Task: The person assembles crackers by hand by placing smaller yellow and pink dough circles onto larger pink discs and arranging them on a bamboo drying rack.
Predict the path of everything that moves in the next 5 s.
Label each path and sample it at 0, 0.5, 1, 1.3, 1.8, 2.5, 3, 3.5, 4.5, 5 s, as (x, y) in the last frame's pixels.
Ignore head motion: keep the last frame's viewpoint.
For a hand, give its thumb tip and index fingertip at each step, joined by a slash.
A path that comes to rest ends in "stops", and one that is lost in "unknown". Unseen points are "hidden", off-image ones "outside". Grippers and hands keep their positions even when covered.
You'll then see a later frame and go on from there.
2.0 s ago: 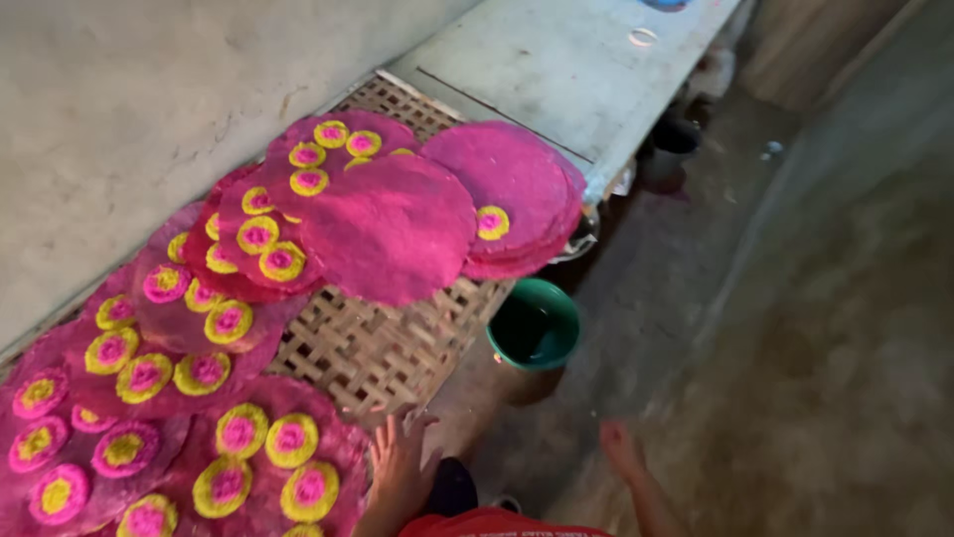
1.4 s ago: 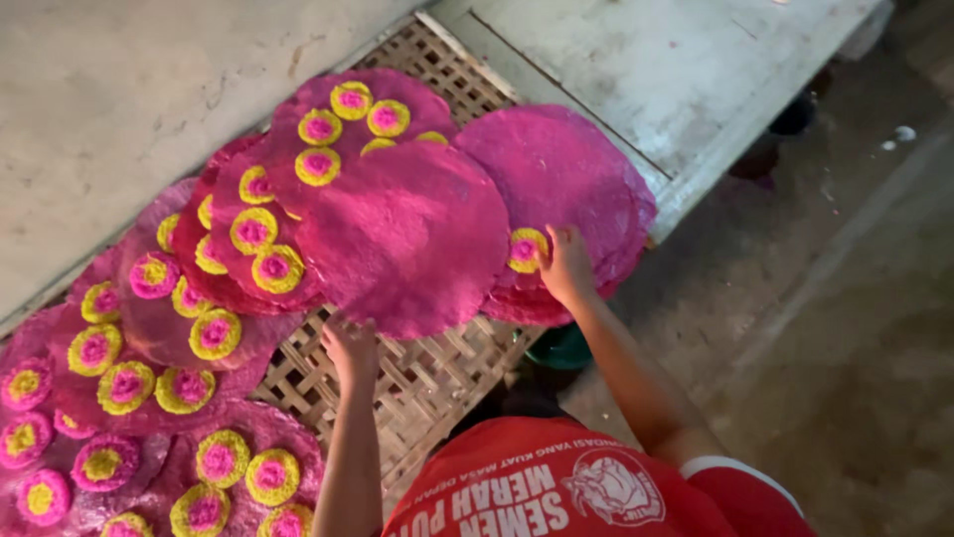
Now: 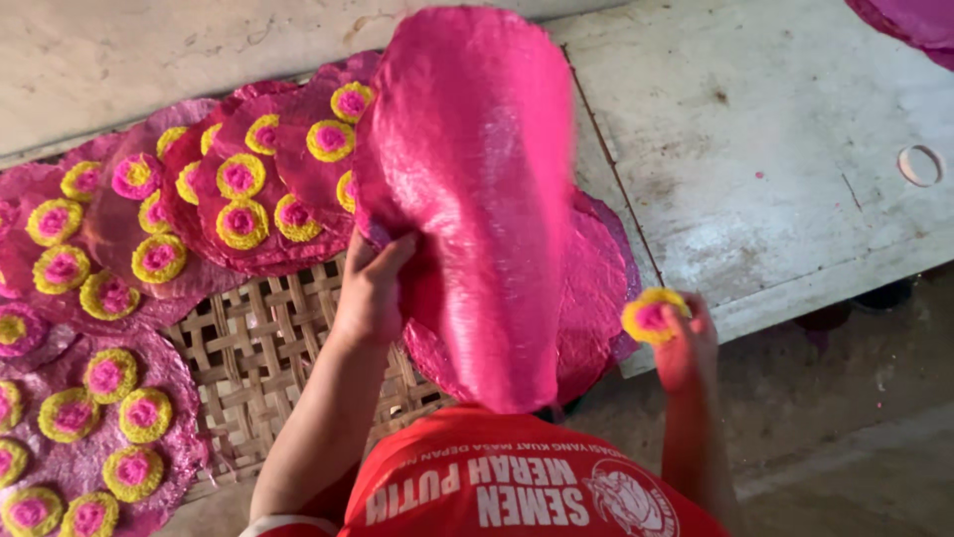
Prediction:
pink plastic sheet: (474, 201) (396, 251) (98, 353) (122, 420) (105, 444) (64, 448) (344, 205) (469, 304) hidden hidden
stack of magenta plastic sheets: (584, 298) (584, 298) (584, 298) (584, 298) (584, 298) (584, 298) (584, 298) (501, 303) (624, 204) (730, 200)
pink plastic sheet with faded print: (328, 134) (328, 134) (328, 134) (328, 134) (328, 134) (328, 134) (328, 134) (328, 134) (328, 134) (391, 173)
yellow and pink cracker: (654, 315) (600, 320) (393, 206) stops
yellow and pink cracker: hidden hidden (451, 307) (443, 303) (422, 335) (254, 206) (260, 205) (269, 203) stops
left hand: (413, 241)/(405, 212) (337, 280)/(336, 264) (84, 460)/(47, 451) (109, 501)/(70, 485) (112, 488)/(83, 469) (150, 423)/(133, 388) (316, 293)/(315, 249) (411, 339)/(375, 298) (378, 319)/(366, 303) (358, 240)/(336, 241)
right hand: (670, 309)/(672, 296) (612, 322)/(617, 303) (409, 201)/(415, 182) (457, 301)/(455, 265) (446, 340)/(441, 320) (307, 226)/(306, 187) (470, 306)/(448, 286) (573, 308)/(620, 304) (690, 226)/(701, 205) (718, 233)/(767, 241)

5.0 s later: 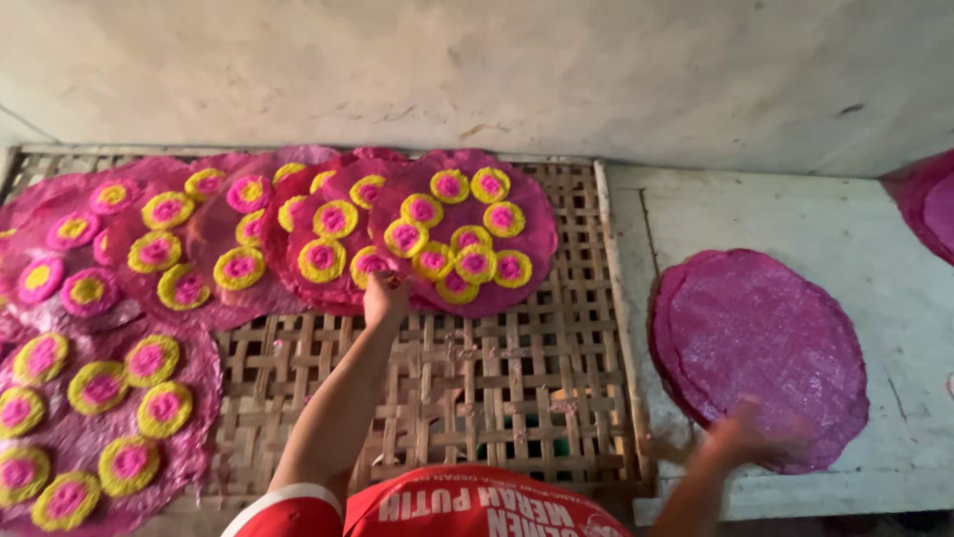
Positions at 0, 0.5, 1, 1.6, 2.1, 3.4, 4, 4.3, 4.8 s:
pink plastic sheet with faded print: (462, 233) (438, 264) stops
yellow and pink cracker: (474, 264) (474, 264) (474, 264) (474, 264) (474, 264) (474, 264) (474, 264) (459, 293) (565, 264)
yellow and pink cracker: (502, 218) (502, 218) (491, 233) (587, 160) stops
yellow and pink cracker: (489, 185) (489, 185) (489, 185) (489, 185) (543, 184) (582, 192) stops
yellow and pink cracker: (449, 185) (449, 185) (449, 185) (449, 185) (449, 185) (547, 220) (588, 221) stops
yellow and pink cracker: (471, 240) (471, 240) (471, 240) (471, 240) (471, 240) (471, 240) (471, 240) (456, 270) (464, 271)
left hand: (411, 281)/(391, 275) (373, 353)/(335, 330) (421, 293)/(416, 269) (453, 204)/(437, 180) (530, 196)/(520, 175) (488, 283)/(480, 239) (443, 281)/(441, 266) (447, 281)/(438, 265) (455, 280)/(445, 271)
right hand: (751, 382)/(797, 405) (491, 260)/(493, 250) (504, 225)/(503, 227) (592, 158)/(603, 149) (554, 197)/(547, 191) (547, 220)/(554, 218) (555, 240)/(564, 223) (446, 322)/(454, 305) (587, 259)/(575, 259)

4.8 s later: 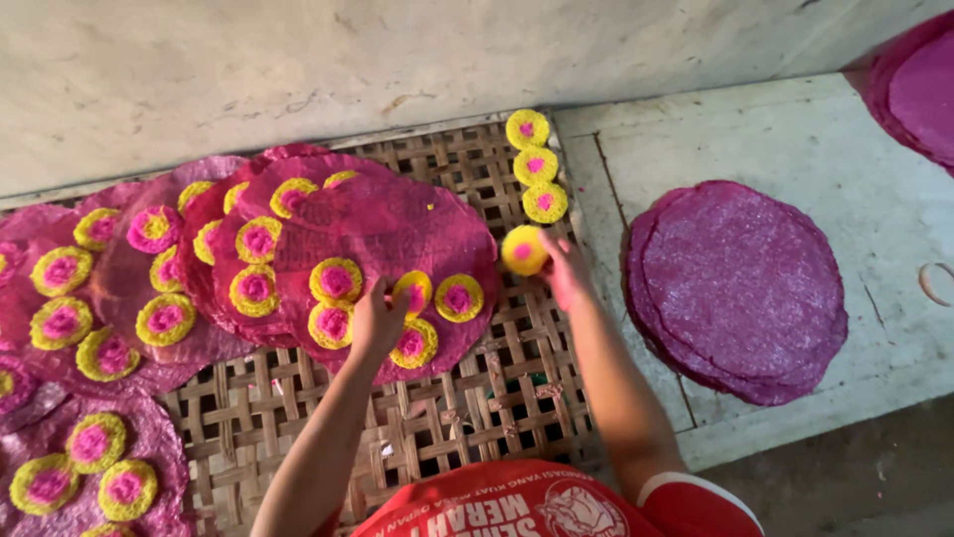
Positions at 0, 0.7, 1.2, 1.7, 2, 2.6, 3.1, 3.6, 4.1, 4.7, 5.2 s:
yellow and pink cracker: (523, 249) (545, 240) stops
yellow and pink cracker: (332, 322) (332, 322) (332, 322) (332, 322) (332, 322) (332, 322) (332, 322) (332, 322) (332, 322) (332, 322) (338, 343)
yellow and pink cracker: (411, 291) (509, 289) (559, 276) stops
yellow and pink cracker: (459, 297) (459, 297) (459, 297) (514, 322) (562, 314) (566, 329) stops
yellow and pink cracker: (370, 330) (370, 330) (370, 330) (370, 330) (358, 327) (376, 322) (371, 349) (549, 371) (582, 380) (574, 374) (574, 374)
yellow and pink cracker: (411, 343) (411, 343) (411, 343) (411, 343) (411, 343) (411, 343) (411, 343) (411, 343) (408, 354) (584, 416) (585, 421)
left hand: (408, 292)/(395, 282) (494, 298)/(493, 283) (450, 292)/(431, 279) (493, 346)/(485, 326) (378, 358)/(380, 321) (371, 334)/(371, 323) (367, 357)/(364, 341) (398, 381)/(383, 339) (404, 359)/(394, 348) (389, 383)/(385, 361) (329, 354)/(305, 332)
right hand: (547, 236)/(534, 236) (524, 277)/(511, 286) (561, 270)/(575, 262) (529, 324)/(525, 314) (569, 314)/(580, 302) (482, 366)/(487, 353) (437, 410)/(440, 396) (546, 372)/(551, 362) (575, 385)/(598, 368) (590, 419)/(605, 409) (575, 415)/(601, 398)

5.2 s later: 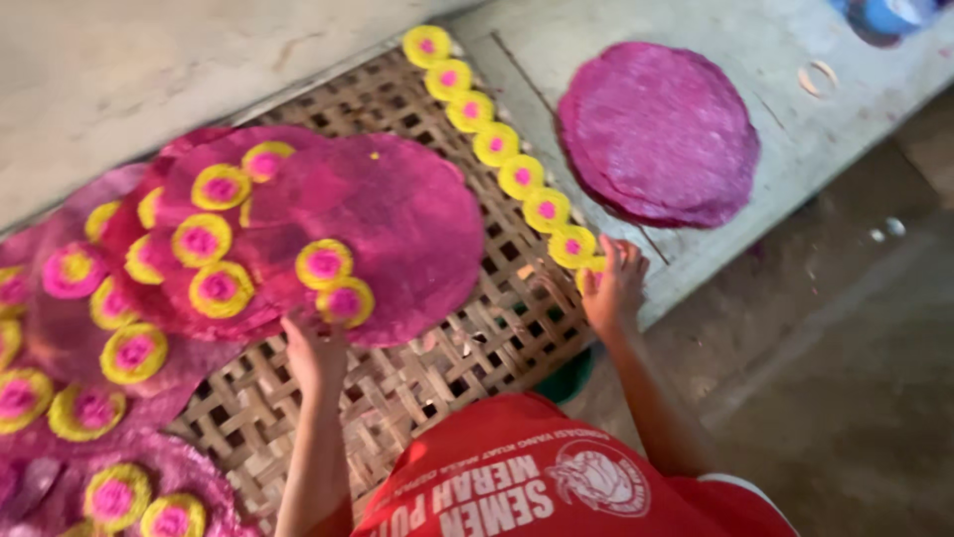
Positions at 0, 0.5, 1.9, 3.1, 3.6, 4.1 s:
pink plastic sheet with faded print: (365, 239) (370, 235) (375, 242) (360, 267) (529, 125) (666, 119)
pink plastic sheet: (216, 231) (216, 231) (216, 231) (216, 231) (216, 231) (279, 213)
yellow and pink cracker: (344, 301) (399, 270) (374, 54) (390, 54) stops
yellow and pink cracker: (324, 264) (324, 264) (324, 264) (402, 79) (411, 80) (411, 80)
left hand: (339, 316)/(306, 306) (397, 314)/(358, 296) (302, 302)/(302, 295) (281, 320)/(268, 313) (339, 286)/(323, 266) (326, 296)/(318, 277)
right hand: (586, 271)/(604, 243) (400, 264)/(405, 260) (388, 52)/(377, 27) (377, 109)/(374, 98) (617, 116)/(611, 104) (722, 135)/(734, 124)

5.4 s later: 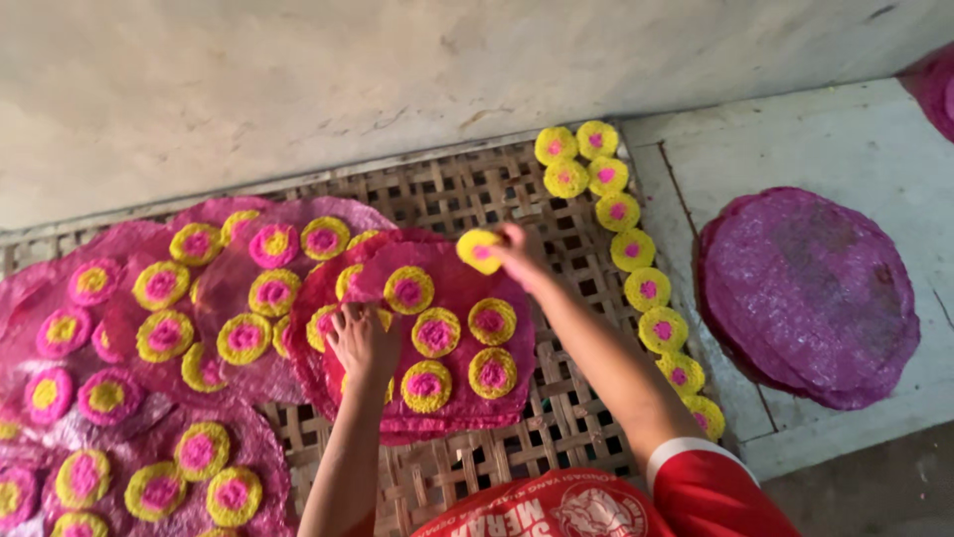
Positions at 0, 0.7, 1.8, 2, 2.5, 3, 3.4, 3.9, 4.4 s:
dark red plastic sheet: (310, 340) (316, 318) stops
yellow and pink cracker: (480, 251) (577, 206) stops
yellow and pink cracker: (408, 289) (425, 278) (585, 246) stops
yellow and pink cracker: (490, 321) (490, 321) (510, 311) (549, 326) (587, 284) stops
yellow and pink cracker: (492, 371) (492, 371) (492, 371) (492, 371) (492, 371) (562, 368) (601, 319) stops
yellow and pink cracker: (435, 331) (435, 331) (435, 331) (435, 331) (435, 331) (435, 331) (435, 331) (511, 350) (618, 364)
left hand: (399, 315)/(371, 304) (422, 271)/(409, 265) (518, 319)/(501, 303) (557, 338)/(533, 312) (479, 371)/(468, 354) (537, 376)/(529, 360) (422, 333)/(398, 310) (515, 360)/(500, 350) (414, 382)/(393, 355)
right hand: (479, 250)/(487, 233) (586, 202)/(590, 180) (558, 296)/(562, 299) (557, 317)/(545, 314) (598, 281)/(605, 262) (561, 366)/(554, 352) (609, 314)/(616, 300) (530, 364)/(513, 353) (627, 364)/(638, 347)

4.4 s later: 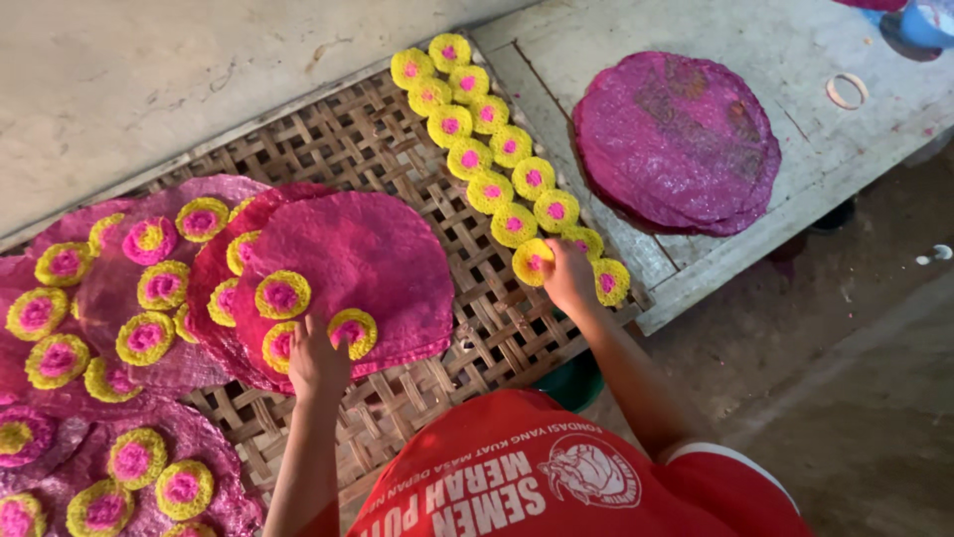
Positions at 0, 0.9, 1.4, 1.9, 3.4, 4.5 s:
pink plastic sheet: (349, 286) (349, 286) (349, 286) (349, 286) (346, 314) (440, 203)
dark red plastic sheet: (212, 298) (212, 298) (212, 298) (212, 298) (212, 298) (307, 291)
yellow and pink cracker: (352, 333) (550, 302) (556, 302) stops
yellow and pink cracker: (283, 346) (295, 348) (308, 346) (560, 337) hidden (582, 341)
yellow and pink cracker: (282, 294) (282, 294) (282, 294) (282, 294) (389, 95) (382, 89)
left hand: (346, 336)/(317, 317) (322, 349)/(272, 333) (311, 353)/(304, 352) (413, 347)/(401, 327) (251, 371)/(247, 362) (329, 315)/(337, 296)
right hand: (542, 259)/(546, 239) (558, 305)/(563, 295) (554, 305)/(563, 278) (565, 335)/(560, 321) (389, 98)/(391, 93) (467, 181)/(456, 170)

